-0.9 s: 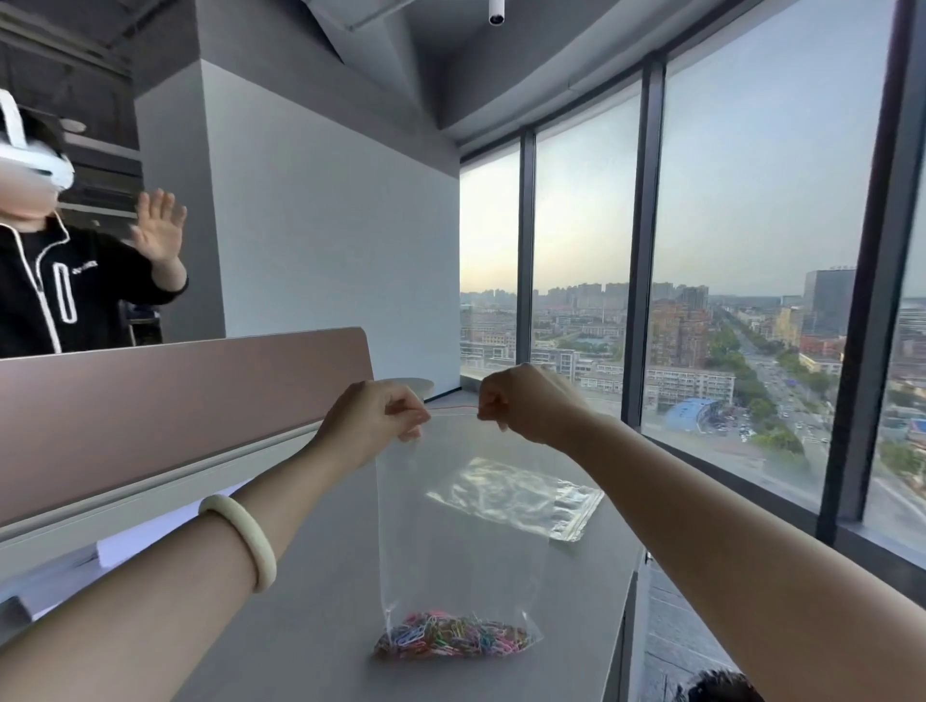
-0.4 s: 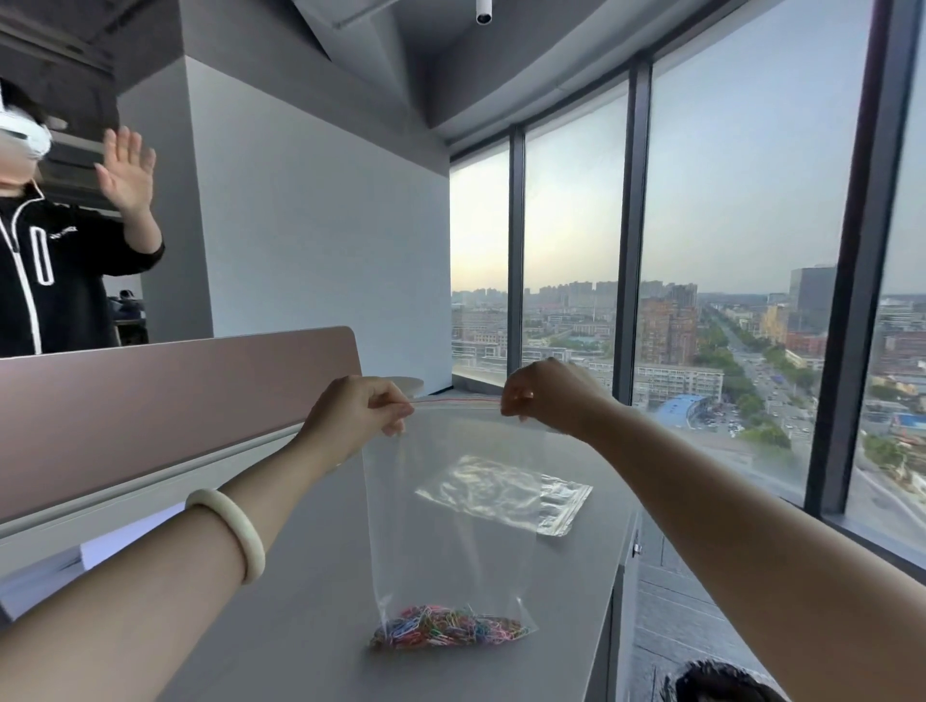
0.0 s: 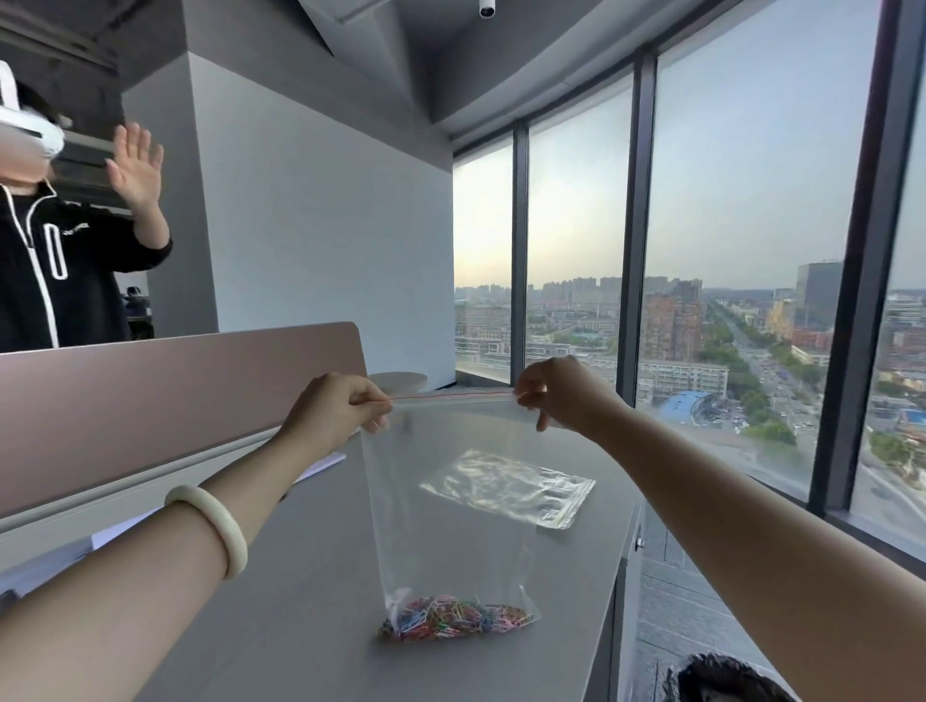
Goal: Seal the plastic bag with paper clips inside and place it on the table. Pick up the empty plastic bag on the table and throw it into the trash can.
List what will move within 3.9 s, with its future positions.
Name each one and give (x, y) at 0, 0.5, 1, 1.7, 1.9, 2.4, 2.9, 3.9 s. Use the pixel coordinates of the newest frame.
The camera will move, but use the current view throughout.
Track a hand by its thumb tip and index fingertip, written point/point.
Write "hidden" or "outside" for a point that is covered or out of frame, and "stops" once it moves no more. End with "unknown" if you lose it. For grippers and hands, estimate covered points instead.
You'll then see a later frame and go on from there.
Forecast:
clear zip bag with colorful paper clips: (451, 518) (411, 475) (368, 497) (368, 497) (368, 497) (368, 497) (368, 497) hidden
empty clear zip bag: (511, 488) (511, 488) (511, 488) (511, 488) (511, 492) (521, 503) (562, 486) (800, 604)
left hand: (389, 407)/(389, 414) (336, 364)/(340, 374) (354, 429)/(353, 372) (510, 485)/(474, 477) (500, 478)/(465, 472) (485, 495)/(458, 472) (538, 485)/(524, 477) (747, 589)/(734, 579)
right hand: (527, 396)/(521, 403) (495, 368)/(487, 379) (459, 442)/(464, 379) (542, 485)/(545, 468) (532, 475)/(542, 459) (529, 478)/(539, 480) (560, 443)/(561, 442) (871, 608)/(851, 583)

